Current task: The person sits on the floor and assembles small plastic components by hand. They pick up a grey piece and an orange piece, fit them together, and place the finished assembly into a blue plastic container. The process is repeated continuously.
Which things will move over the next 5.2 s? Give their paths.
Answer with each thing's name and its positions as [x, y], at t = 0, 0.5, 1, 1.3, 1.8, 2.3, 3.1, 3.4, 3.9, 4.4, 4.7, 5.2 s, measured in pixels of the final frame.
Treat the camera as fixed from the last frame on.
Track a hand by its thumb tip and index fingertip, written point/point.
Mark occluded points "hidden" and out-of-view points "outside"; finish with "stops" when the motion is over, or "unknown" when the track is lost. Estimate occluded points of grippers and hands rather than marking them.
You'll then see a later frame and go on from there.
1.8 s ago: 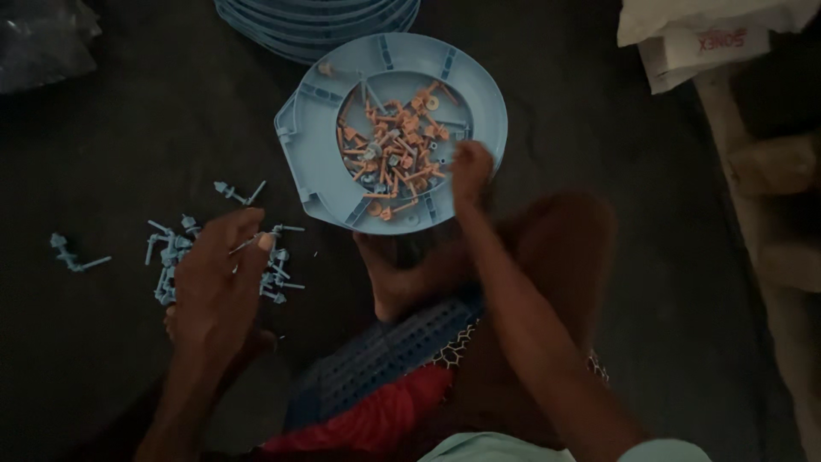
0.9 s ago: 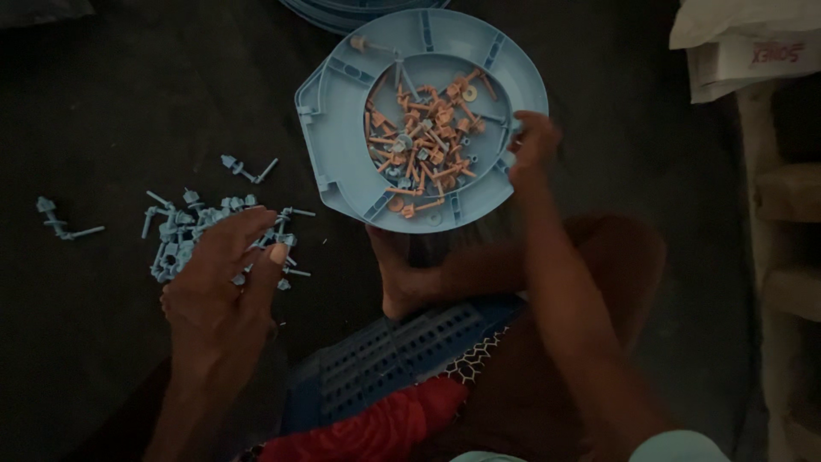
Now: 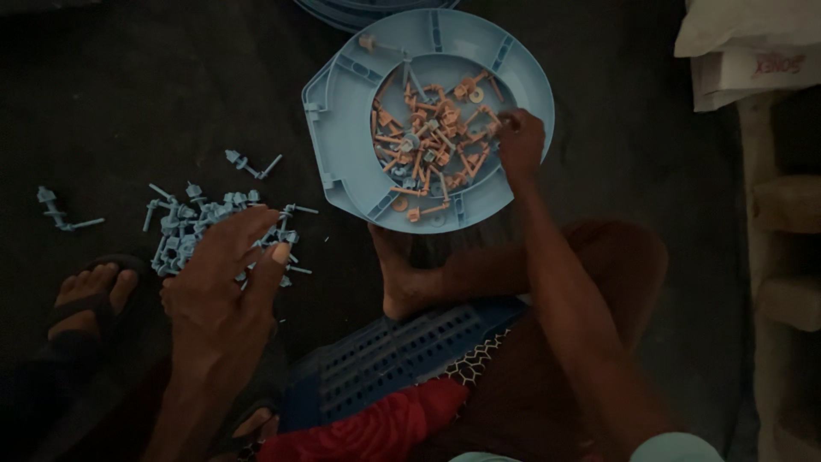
left hand: [279, 247]/[263, 213] [277, 251]/[262, 216] [275, 250]/[258, 216] [276, 247]/[258, 214] [271, 252]/[254, 217] [257, 254]/[238, 220] [252, 262]/[232, 227] [250, 259]/[232, 224] [254, 259]/[236, 222] [252, 265]/[231, 227] [253, 262]/[232, 224] [262, 253]/[243, 219]
right hand: [501, 127]/[502, 119] [479, 126]/[474, 122] [452, 100]/[452, 96] [443, 104]/[446, 100] [439, 123]/[437, 116] [443, 121]/[441, 112] [452, 184]/[448, 173] [443, 208]/[441, 205] [441, 225]/[428, 209] [432, 220]/[433, 211] [497, 119]/[490, 130] [454, 72]/[472, 71]

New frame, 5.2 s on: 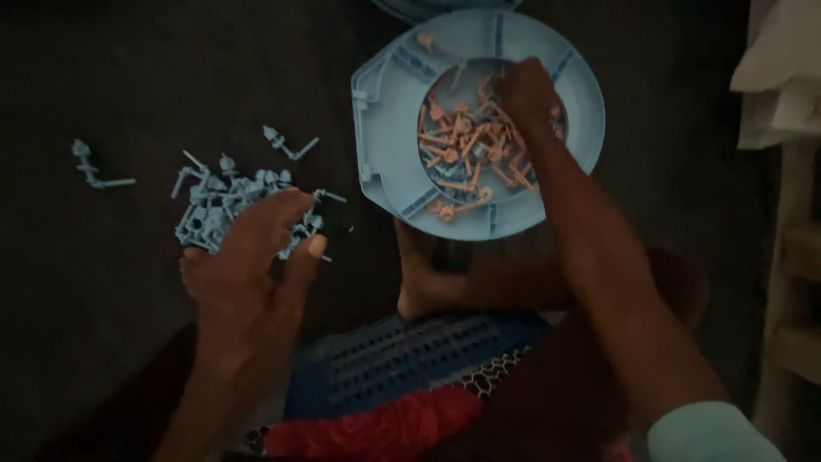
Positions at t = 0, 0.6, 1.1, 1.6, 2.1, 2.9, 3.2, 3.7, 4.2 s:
blue L-shaped plastic bolt: hidden [483, 198] [398, 395] [380, 412] [411, 405] [389, 373] [352, 374] [362, 402] [380, 409]
blue plastic cone nut: hidden hidden hidden [444, 355] hidden hidden [454, 370] [431, 350] [430, 358]
left hand: [315, 245]/[298, 207] [392, 360]/[383, 306] [402, 461]/[390, 435] [368, 442]/[364, 415] [405, 436]/[394, 413] [353, 400]/[366, 367] [320, 385]/[347, 385] [346, 407]/[342, 402] [369, 421]/[358, 415]
right hand: [500, 83]/[518, 83] [516, 200]/[502, 215] [404, 382]/[407, 394] [442, 322]/[428, 321] [434, 323]/[428, 324] [390, 396]/[373, 362] [440, 340]/[420, 328] [437, 360]/[435, 331] [433, 365]/[426, 336]

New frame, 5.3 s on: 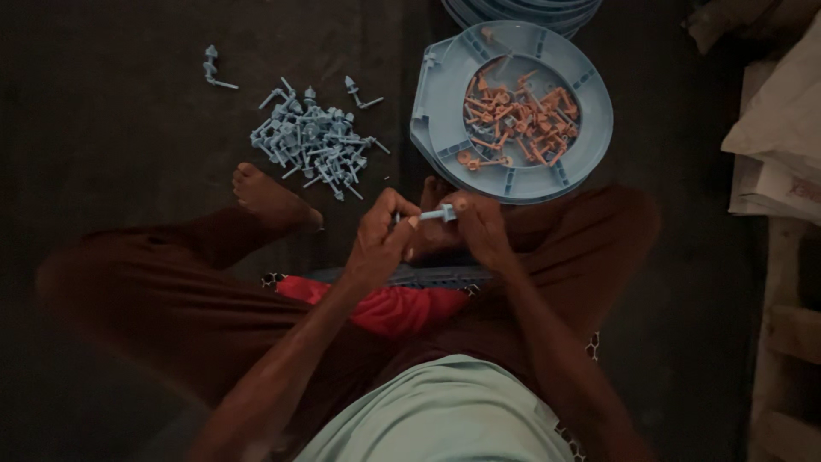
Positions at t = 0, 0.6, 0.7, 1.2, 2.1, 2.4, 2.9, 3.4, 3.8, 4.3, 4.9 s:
blue L-shaped plastic bolt: [425, 216] [427, 216] [422, 213] [418, 217] [399, 209] hidden hidden hidden hidden hidden hidden
blue plastic cone nut: [448, 213] [451, 214] [444, 210] [437, 214] [419, 206] hidden hidden hidden hidden hidden hidden
blue L-shaped bolt with nut: hidden hidden hidden hidden hidden hidden hidden hidden [517, 153] [527, 143] [469, 172]
left hand: [413, 218]/[412, 217] [413, 218]/[413, 218] [409, 218]/[411, 216] [408, 219]/[409, 219] [392, 209]/[393, 208] [334, 215]/[327, 155] [360, 46]/[351, 38] [391, 44]/[383, 29] [391, 42]/[385, 28] [446, 122]/[450, 80] [457, 180]/[464, 128]
right hand: [458, 199]/[440, 208] [479, 204]/[441, 201] [503, 190]/[452, 192] [504, 189]/[461, 178] [460, 211]/[453, 208] [443, 213]/[442, 234] [501, 174]/[504, 172] [522, 142]/[520, 136] [534, 144]/[538, 149] [546, 153]/[538, 143] [492, 178]/[484, 161]

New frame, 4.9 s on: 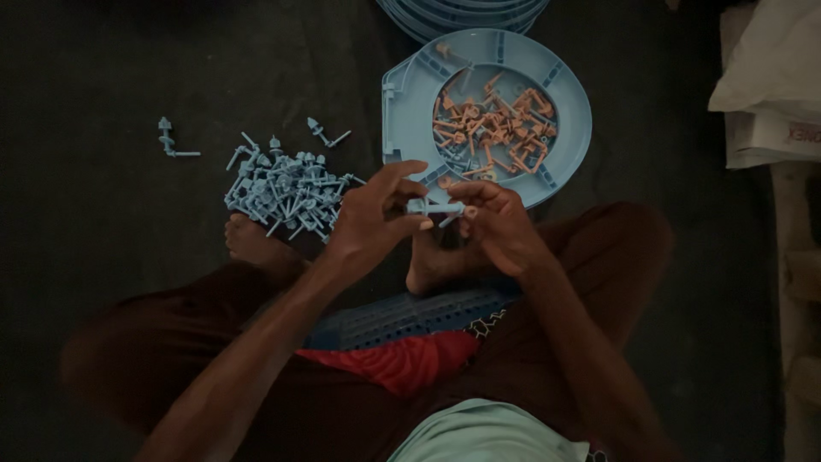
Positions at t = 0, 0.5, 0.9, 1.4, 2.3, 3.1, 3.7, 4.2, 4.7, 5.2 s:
blue L-shaped bolt with nut: [439, 209] [437, 207] [407, 216] hidden hidden hidden hidden hidden hidden hidden
blue L-shaped bolt with nut: hidden hidden hidden hidden [479, 134] [429, 253] hidden hidden hidden hidden
left hand: [425, 224]/[421, 167] [427, 223]/[430, 193] [382, 216]/[374, 199] [331, 141]/[311, 110] [343, 142]/[325, 108] [419, 228]/[426, 208] [314, 185]/[293, 139] [328, 162]/[306, 130] [326, 165]/[305, 137] [322, 167]/[302, 133]
right hand: [465, 209]/[454, 191] [463, 205]/[452, 196] [430, 213]/[421, 210] [426, 157]/[428, 151] [473, 146]/[481, 148] [414, 225]/[410, 225] [489, 165]/[487, 162] [471, 127]/[475, 125] [466, 135]/[472, 127] [467, 128]/[469, 120]

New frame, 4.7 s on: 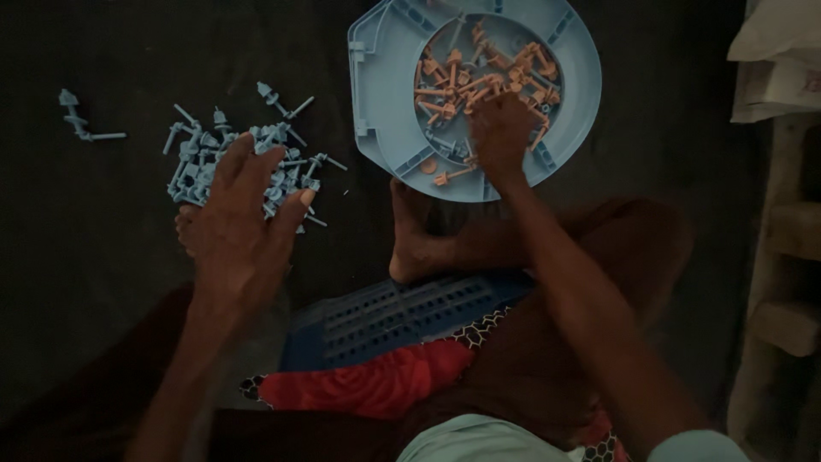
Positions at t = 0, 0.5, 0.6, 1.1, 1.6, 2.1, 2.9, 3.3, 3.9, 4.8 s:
blue L-shaped bolt with nut: hidden hidden hidden hidden [440, 140] [471, 184] [435, 260] [432, 256] [424, 255] [352, 263]
left hand: [305, 195]/[273, 153] [300, 197]/[268, 148] [301, 196]/[269, 148] [302, 200]/[272, 154] [299, 204]/[269, 152] [392, 241]/[386, 178] [417, 268]/[419, 250] [407, 279]/[411, 233] [410, 272]/[419, 240] [361, 279]/[380, 268]
right hand: [472, 115]/[479, 106] [472, 106]/[475, 95] [472, 103]/[471, 98] [447, 146]/[448, 129] [457, 141]/[446, 135] [491, 179]/[478, 182] [478, 261]/[456, 249] [480, 253]/[444, 234] [455, 245]/[448, 239] [382, 282]/[376, 269]

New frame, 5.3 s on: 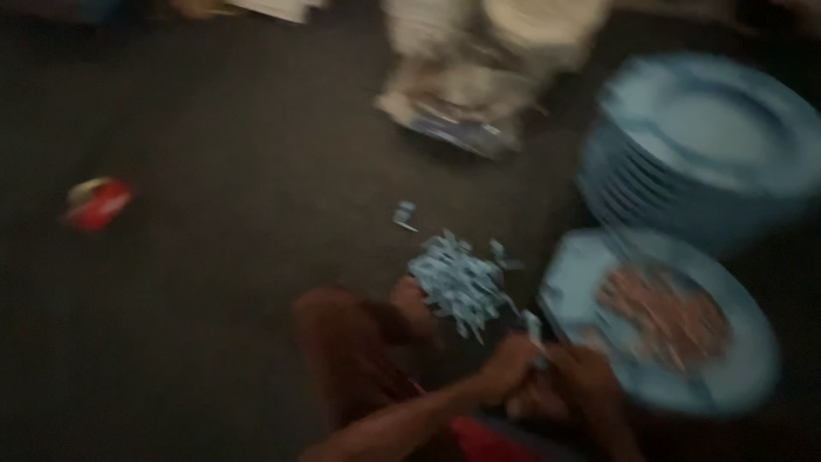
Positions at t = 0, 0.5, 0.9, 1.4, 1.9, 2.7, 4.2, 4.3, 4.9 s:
blue L-shaped bolt with nut: [534, 332] [543, 300] [542, 310] [539, 324] [567, 342] [532, 375] [514, 308] [507, 304] hidden
left hand: [533, 343]/[541, 354] [552, 343]/[551, 337] [558, 357]/[553, 342] [540, 347]/[542, 335] [569, 378]/[560, 342] [550, 357]/[556, 360] [513, 314]/[514, 297] [507, 306]/[509, 287] [500, 237]/[491, 208]
right hand: [548, 367]/[550, 351] [553, 354]/[559, 340] [552, 361]/[552, 340] [551, 361]/[551, 359] [576, 339]/[565, 339] [552, 364]/[550, 350] [542, 385]/[546, 389] [549, 392]/[552, 389] [705, 374]/[706, 379]

